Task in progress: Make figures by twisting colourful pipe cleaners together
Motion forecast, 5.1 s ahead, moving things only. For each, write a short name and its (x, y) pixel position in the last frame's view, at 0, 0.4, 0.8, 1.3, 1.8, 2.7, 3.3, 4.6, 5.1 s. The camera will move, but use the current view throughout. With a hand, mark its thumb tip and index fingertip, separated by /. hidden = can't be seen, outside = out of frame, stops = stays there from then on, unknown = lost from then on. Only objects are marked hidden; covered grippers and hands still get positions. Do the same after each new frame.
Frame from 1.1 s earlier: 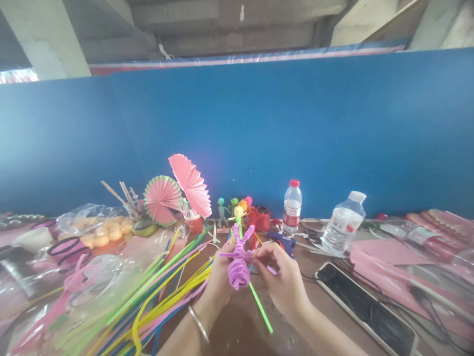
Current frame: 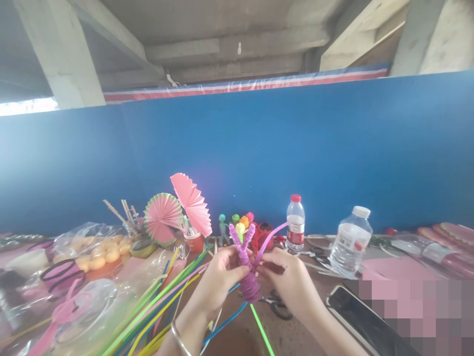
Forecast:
purple pipe cleaner figure: (247, 267) (247, 266) (245, 266) (245, 267) (259, 272) (254, 263) (250, 275) (252, 260) (250, 269)
purple pipe cleaner: (268, 238) (323, 262) (298, 318) (271, 328) (227, 342) (275, 231) (274, 214) (240, 338) (235, 291)
left hand: (251, 267)/(251, 251) (252, 267)/(252, 258) (257, 272)/(252, 261) (256, 278)/(251, 263) (251, 269)/(255, 269) (243, 260)/(250, 263) (250, 265)/(250, 268) (250, 273)/(251, 274) (258, 265)/(259, 262)
right hand: (259, 266)/(254, 266) (258, 264)/(253, 270) (259, 273)/(256, 283) (260, 268)/(253, 269) (260, 275)/(263, 286) (260, 263)/(261, 263) (257, 263)/(258, 262) (262, 270)/(263, 279) (263, 274)/(263, 288)

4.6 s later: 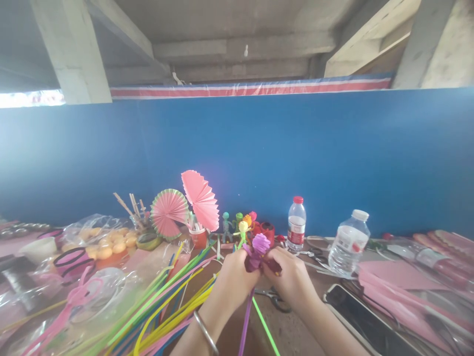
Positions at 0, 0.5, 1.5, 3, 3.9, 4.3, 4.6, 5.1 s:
purple pipe cleaner: (246, 321) (242, 280) (236, 218) hidden (234, 320) (238, 313) (243, 266) (250, 209)
left hand: (255, 266)/(256, 266) (264, 257)/(265, 255) (262, 255)/(257, 244) (262, 268)/(262, 252) (257, 275)/(266, 265) (255, 266)/(259, 267) (259, 270)/(262, 254) (259, 258)/(257, 241)
right hand: (266, 263)/(267, 271) (268, 266)/(268, 279) (262, 259)/(257, 256) (264, 259)/(262, 264) (269, 269)/(262, 266) (267, 266)/(261, 264) (266, 262)/(265, 267) (263, 258)/(263, 263)

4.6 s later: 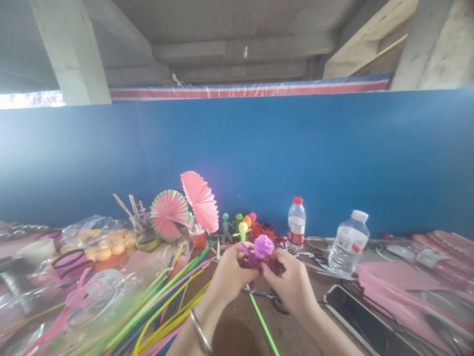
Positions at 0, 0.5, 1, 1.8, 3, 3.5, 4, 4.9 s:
purple pipe cleaner figure: (261, 252) (264, 249) (267, 252) (263, 251) (245, 254) (240, 249) (230, 242) (248, 254)
purple pipe cleaner: (243, 267) (250, 210) (266, 210) (286, 222) (253, 205) (250, 211) (222, 193) (261, 200)
black-handled scissors: (273, 298) (273, 298) (273, 298) (273, 298) (273, 298) (276, 300) (274, 275) (267, 271)
left hand: (259, 271)/(261, 255) (259, 259)/(257, 242) (257, 265)/(263, 245) (261, 259)/(263, 254) (250, 253)/(250, 252) (244, 250)/(245, 245) (228, 241)/(231, 240) (250, 255)/(248, 241)
right hand: (265, 263)/(265, 268) (263, 259)/(263, 264) (263, 258)/(259, 257) (262, 260)/(259, 250) (287, 287)/(276, 285) (289, 301)/(279, 292) (278, 281)/(279, 280) (256, 278)/(270, 280)

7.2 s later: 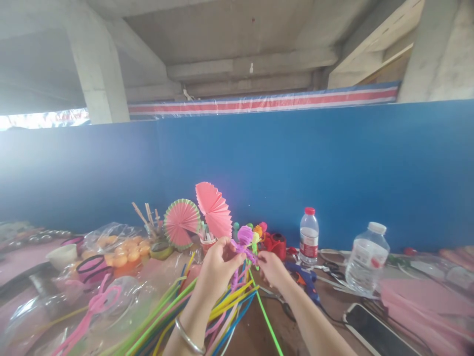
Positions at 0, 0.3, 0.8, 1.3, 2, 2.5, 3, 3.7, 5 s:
purple pipe cleaner figure: hidden (253, 252) (262, 257) (269, 258) (271, 258) (263, 260) (275, 271) (260, 258) (266, 262)
purple pipe cleaner: (252, 257) (281, 243) (290, 271) (275, 267) (278, 271) (283, 274) (289, 277) (311, 273) (281, 269)
right hand: (259, 258)/(256, 263) (294, 251)/(285, 254) (284, 266)/(278, 269) (285, 268)/(284, 284) (280, 272)/(276, 281) (276, 271)/(272, 277) (294, 259)/(293, 268) (274, 284)/(266, 291) (286, 267)/(283, 276)

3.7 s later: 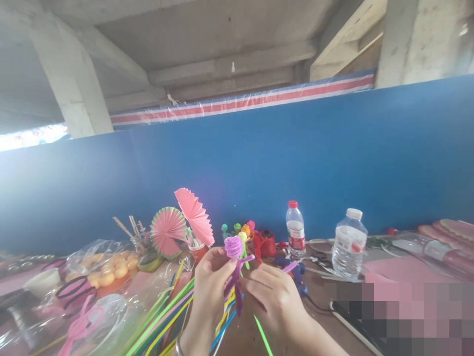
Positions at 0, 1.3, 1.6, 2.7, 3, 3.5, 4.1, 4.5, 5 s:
purple pipe cleaner figure: (236, 261) (243, 265) (226, 259) (222, 261) (240, 270) (220, 258) (226, 259) (235, 260) (235, 266)
purple pipe cleaner: (285, 270) (257, 269) (237, 273) (237, 273) (255, 264) (237, 271) (252, 265) (262, 268) (261, 275)
left hand: (237, 258)/(230, 255) (241, 270)/(235, 260) (228, 257)/(221, 250) (223, 257)/(220, 245) (239, 276)/(234, 261) (221, 251)/(215, 245) (231, 256)/(219, 249) (238, 261)/(230, 249) (245, 268)/(232, 249)
right hand: (248, 286)/(243, 295) (261, 267)/(260, 277) (245, 292)/(245, 304) (246, 281)/(239, 285) (257, 261)/(255, 271) (248, 289)/(237, 285) (254, 276)/(244, 265) (250, 266)/(248, 273) (255, 271)/(250, 274)

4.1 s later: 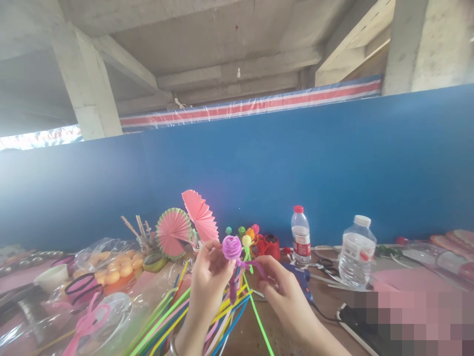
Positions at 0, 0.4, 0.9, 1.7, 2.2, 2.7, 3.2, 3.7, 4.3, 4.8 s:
purple pipe cleaner figure: (233, 260) (242, 262) (241, 269) (241, 270) (235, 260) (235, 259) (240, 264) (232, 266) (231, 264) (250, 266)
purple pipe cleaner: (258, 268) (268, 272) (267, 278) (256, 281) (248, 273) (250, 271) (259, 266) (249, 280) (245, 276) (261, 275)
left hand: (238, 258)/(227, 250) (245, 263)/(237, 251) (252, 271)/(239, 251) (248, 270)/(241, 253) (241, 262)/(230, 247) (239, 260)/(229, 247) (243, 268)/(236, 251) (242, 265)/(233, 251) (241, 259)/(228, 247) (254, 273)/(246, 259)
right hand: (261, 279)/(251, 268) (257, 268)/(255, 276) (261, 274)/(256, 277) (258, 271)/(258, 285) (251, 286)/(244, 293) (259, 285)/(251, 282) (266, 263)/(265, 273) (249, 284)/(245, 288) (254, 297)/(245, 293) (264, 269)/(263, 277)

